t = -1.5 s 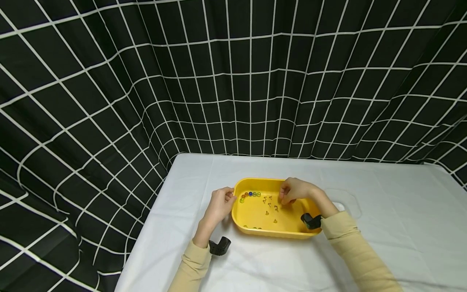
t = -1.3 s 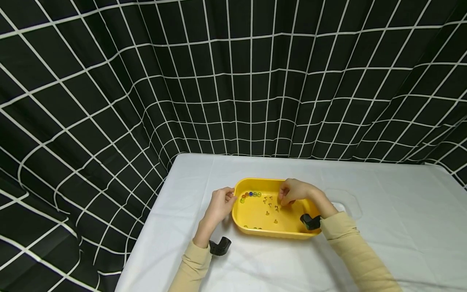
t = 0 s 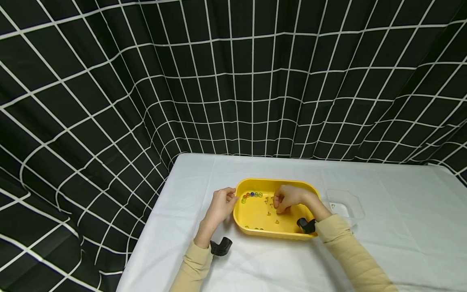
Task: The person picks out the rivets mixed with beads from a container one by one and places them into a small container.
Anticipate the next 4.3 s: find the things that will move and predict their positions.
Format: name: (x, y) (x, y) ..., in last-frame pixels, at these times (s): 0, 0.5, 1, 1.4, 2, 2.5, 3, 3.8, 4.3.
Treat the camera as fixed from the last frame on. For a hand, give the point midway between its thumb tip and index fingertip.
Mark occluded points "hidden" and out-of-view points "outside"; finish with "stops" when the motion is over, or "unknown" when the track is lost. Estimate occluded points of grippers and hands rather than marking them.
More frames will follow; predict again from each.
small metal rivet: hidden hidden hidden hidden hidden (277, 210) (279, 209) (284, 204) (288, 202)
right hand: (283, 210) (283, 211) (283, 211) (283, 211) (284, 211) (284, 209) (286, 208) (292, 203) (296, 201)

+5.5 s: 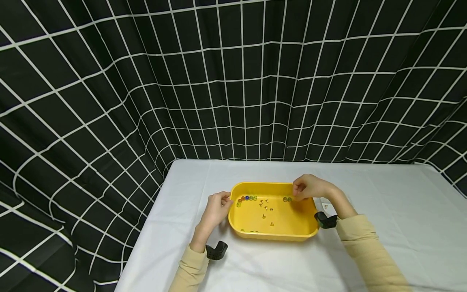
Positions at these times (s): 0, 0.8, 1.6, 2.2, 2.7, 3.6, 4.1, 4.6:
small metal rivet: (294, 198) (306, 196) (317, 198) (323, 199) (324, 200) hidden hidden hidden
right hand: (301, 198) (313, 197) (323, 198) (329, 198) (330, 199) (332, 201) (329, 199) (321, 197)

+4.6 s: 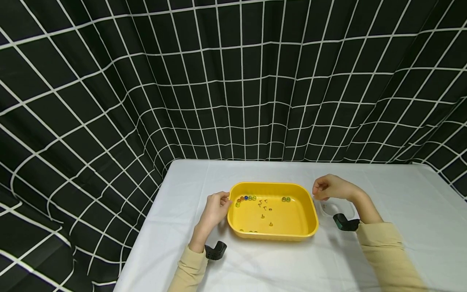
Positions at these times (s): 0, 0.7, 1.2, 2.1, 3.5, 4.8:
right hand: (319, 197) (312, 197) (305, 196) (290, 200) (278, 206) (275, 209)

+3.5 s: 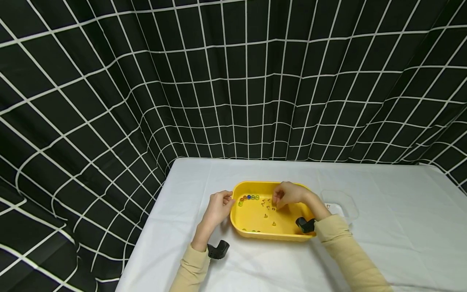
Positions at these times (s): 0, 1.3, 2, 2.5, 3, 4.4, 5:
small metal rivet: (274, 208) (274, 208) (273, 210) (273, 210) (273, 210) (280, 203) (288, 200)
right hand: (281, 206) (278, 209) (279, 209) (280, 210) (279, 210) (287, 202) (294, 199)

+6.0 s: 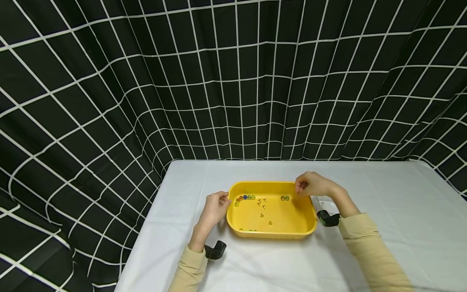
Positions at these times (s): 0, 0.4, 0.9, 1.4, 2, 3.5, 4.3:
small metal rivet: (297, 194) (305, 193) (313, 195) (319, 197) (324, 199) hidden hidden
right hand: (304, 194) (311, 194) (319, 195) (326, 197) (331, 198) (329, 199) (319, 195)

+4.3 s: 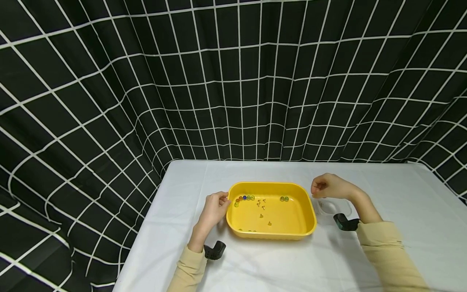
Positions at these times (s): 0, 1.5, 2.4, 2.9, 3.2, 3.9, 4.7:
right hand: (319, 196) (293, 200) (282, 207) (277, 210) (273, 212) (273, 221) (273, 223)

